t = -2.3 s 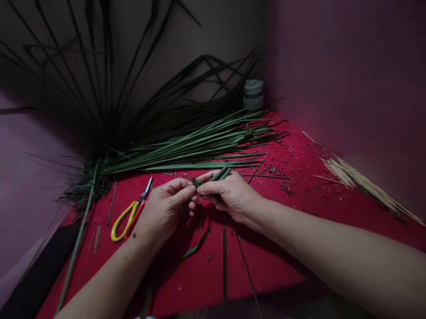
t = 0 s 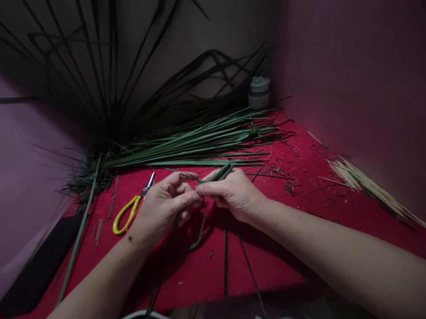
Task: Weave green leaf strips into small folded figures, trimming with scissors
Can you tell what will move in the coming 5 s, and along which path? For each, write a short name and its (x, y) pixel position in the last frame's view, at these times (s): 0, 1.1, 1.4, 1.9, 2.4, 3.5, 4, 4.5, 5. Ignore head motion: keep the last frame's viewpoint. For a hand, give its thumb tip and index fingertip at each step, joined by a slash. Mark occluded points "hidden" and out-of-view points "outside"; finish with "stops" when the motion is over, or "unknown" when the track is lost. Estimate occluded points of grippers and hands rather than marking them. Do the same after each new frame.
woven green leaf figure: (208, 180) (204, 184) (205, 182) (208, 181) (207, 182) (211, 208) (211, 208) (211, 208) (189, 183)
left hand: (203, 191)/(199, 179) (198, 191)/(195, 192) (197, 191)/(195, 195) (202, 195)/(197, 201) (199, 188)/(197, 193) (204, 201)/(198, 206) (203, 201)/(198, 205) (205, 204)/(199, 207) (184, 184)/(180, 187)
right hand: (196, 190)/(207, 191) (195, 196)/(201, 182) (194, 191)/(204, 190) (198, 187)/(208, 189) (196, 192)/(206, 183) (197, 202)/(213, 206) (200, 199)/(219, 201) (203, 174)/(210, 196) (208, 189)/(193, 173)

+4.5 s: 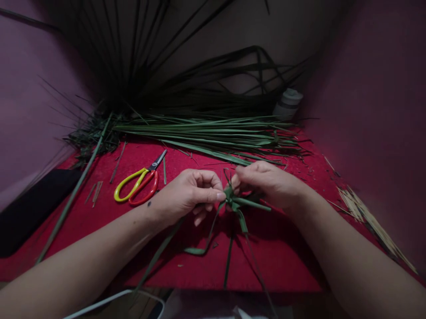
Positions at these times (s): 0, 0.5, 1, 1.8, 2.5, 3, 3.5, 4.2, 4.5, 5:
woven green leaf figure: (234, 200) (219, 171) (224, 177) (226, 179) (233, 172) (232, 175) (226, 188) (235, 194) (234, 192) (230, 197)
left hand: (227, 195)/(220, 196) (212, 171)/(205, 172) (216, 178)/(210, 180) (218, 180)/(213, 183) (218, 181)/(214, 187) (222, 189)/(218, 196) (215, 189)/(218, 189) (200, 174)/(208, 172) (143, 119)/(147, 122) (213, 189)/(218, 196)
right hand: (241, 167)/(234, 189) (246, 182)/(222, 162) (235, 160)/(228, 151) (218, 184)/(217, 189) (228, 175)/(232, 172) (226, 180)/(231, 177) (221, 199)/(225, 192) (230, 208)/(231, 198) (230, 209)/(232, 198) (227, 215)/(226, 206)

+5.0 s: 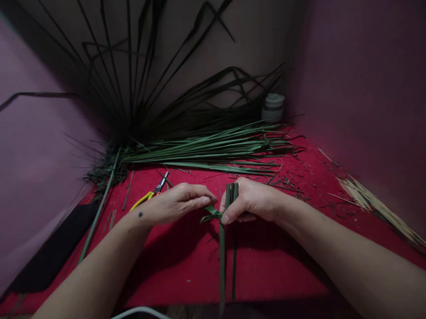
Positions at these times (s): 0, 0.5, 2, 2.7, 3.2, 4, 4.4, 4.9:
woven green leaf figure: (225, 206) (226, 197) (229, 190) (224, 203) (225, 202) (222, 189) (222, 189) (223, 181)
left hand: (208, 201)/(215, 207) (192, 190)/(192, 193) (205, 194)/(204, 193) (209, 205)/(209, 204) (207, 201)/(207, 203) (204, 192)/(210, 193) (203, 193)/(210, 193) (205, 198)/(213, 194)
right hand: (223, 224)/(222, 215) (222, 209)/(227, 205) (224, 203)/(231, 200) (223, 217)/(225, 211) (224, 214)/(229, 211) (220, 199)/(223, 196) (220, 198)/(223, 196) (220, 187)/(226, 188)

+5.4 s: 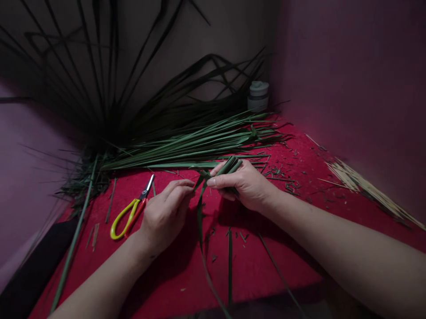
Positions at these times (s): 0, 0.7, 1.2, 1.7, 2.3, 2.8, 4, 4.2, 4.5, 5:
woven green leaf figure: (212, 175) (208, 190) (209, 188) (211, 183) (211, 183) (214, 177) (211, 180) (210, 183) (209, 185) (210, 180)
left hand: (190, 195)/(196, 194) (195, 198)/(199, 189) (193, 204)/(196, 194) (193, 203)/(197, 202) (202, 204)/(210, 199) (200, 198)/(206, 200) (201, 198)/(202, 199) (204, 194)/(203, 203) (202, 198)/(201, 201) (201, 193)/(201, 186)
right hand: (208, 182)/(215, 177) (200, 203)/(203, 200) (202, 199)/(200, 188) (204, 192)/(202, 181) (208, 190)/(207, 179) (210, 182)/(213, 171) (205, 186)/(209, 178) (204, 188)/(206, 183) (203, 190)/(204, 184) (205, 185)/(208, 179)

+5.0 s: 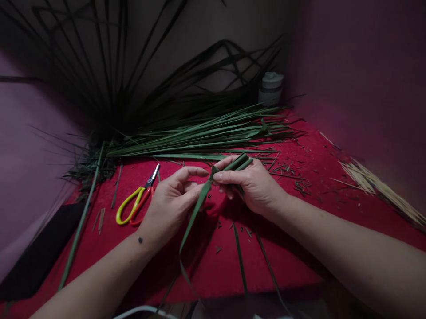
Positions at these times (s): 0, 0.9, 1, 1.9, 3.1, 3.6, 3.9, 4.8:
woven green leaf figure: (219, 171) (217, 179) (218, 180) (226, 201) (221, 202) (222, 206) (224, 205) (227, 203)
left hand: (209, 184)/(208, 177) (211, 195)/(209, 201) (212, 197)/(210, 204) (215, 206)/(206, 216) (211, 204)/(202, 213) (214, 203)/(202, 214) (213, 206)/(207, 216) (211, 207)/(213, 215)
right hand: (214, 176)/(217, 170) (211, 179)/(217, 186) (212, 179)/(216, 184) (222, 188)/(222, 195) (213, 181)/(216, 207) (210, 197)/(218, 213) (207, 197)/(218, 210) (210, 196)/(219, 207)

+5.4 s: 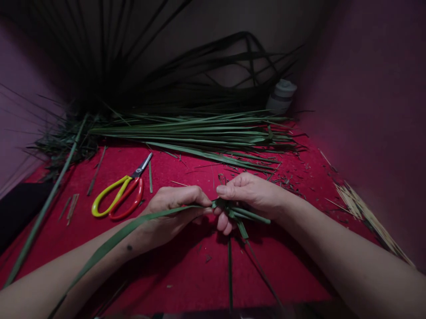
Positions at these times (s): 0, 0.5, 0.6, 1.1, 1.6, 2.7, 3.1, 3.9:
woven green leaf figure: (228, 207) (228, 207) (227, 206) (226, 206) (228, 207) (222, 188) (214, 174) (214, 188)
left hand: (208, 209)/(206, 213) (205, 215)/(213, 218) (203, 216)/(214, 219) (206, 221)/(212, 220) (209, 215)/(211, 219) (194, 202)/(200, 197) (190, 192)/(196, 186) (192, 188)/(197, 178)
right hand: (216, 192)/(217, 215) (216, 212)/(219, 223) (218, 215)/(217, 222) (214, 213)/(221, 224) (215, 205)/(223, 214) (237, 161)/(227, 178) (243, 188)/(221, 156) (226, 196)/(218, 159)

